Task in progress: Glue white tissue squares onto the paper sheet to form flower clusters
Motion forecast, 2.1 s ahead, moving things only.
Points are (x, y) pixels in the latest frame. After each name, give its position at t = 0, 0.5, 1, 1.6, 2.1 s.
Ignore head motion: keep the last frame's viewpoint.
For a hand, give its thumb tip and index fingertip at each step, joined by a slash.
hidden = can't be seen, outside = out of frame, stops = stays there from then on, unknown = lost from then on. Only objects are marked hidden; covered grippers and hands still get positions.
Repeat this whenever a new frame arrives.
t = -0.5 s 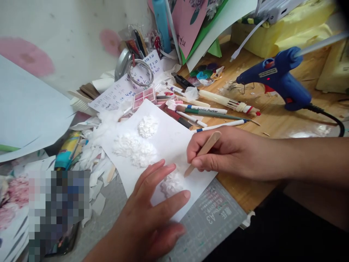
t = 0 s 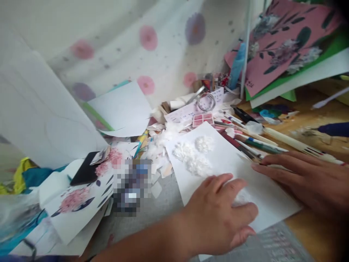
wooden craft stick: (273, 180) (266, 177) stops
blue hot glue gun: outside outside outside (331, 245) (328, 239)
left hand: (255, 235)/(254, 209) (236, 212)/(249, 203) (235, 211)/(246, 201) (227, 203)/(242, 197) (231, 210)/(247, 215)

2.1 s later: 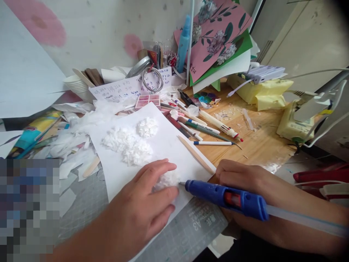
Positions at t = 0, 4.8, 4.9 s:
blue hot glue gun: (228, 199) hidden (230, 206)
left hand: (164, 199)/(178, 197) (161, 207)/(174, 195) (162, 206)/(174, 195)

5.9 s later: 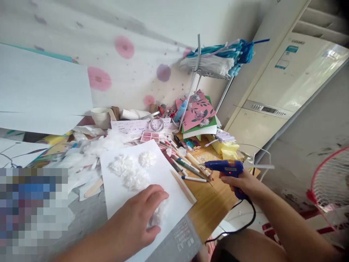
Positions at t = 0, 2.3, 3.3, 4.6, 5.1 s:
wooden craft stick: (182, 186) hidden (215, 180) (196, 192) (201, 189)
white tissue square: hidden hidden (169, 186) (166, 201) (166, 199)
left hand: (151, 223)/(170, 199) (121, 146)/(119, 148) (179, 189)/(178, 193) (174, 204)/(174, 208) (173, 203)/(173, 207)

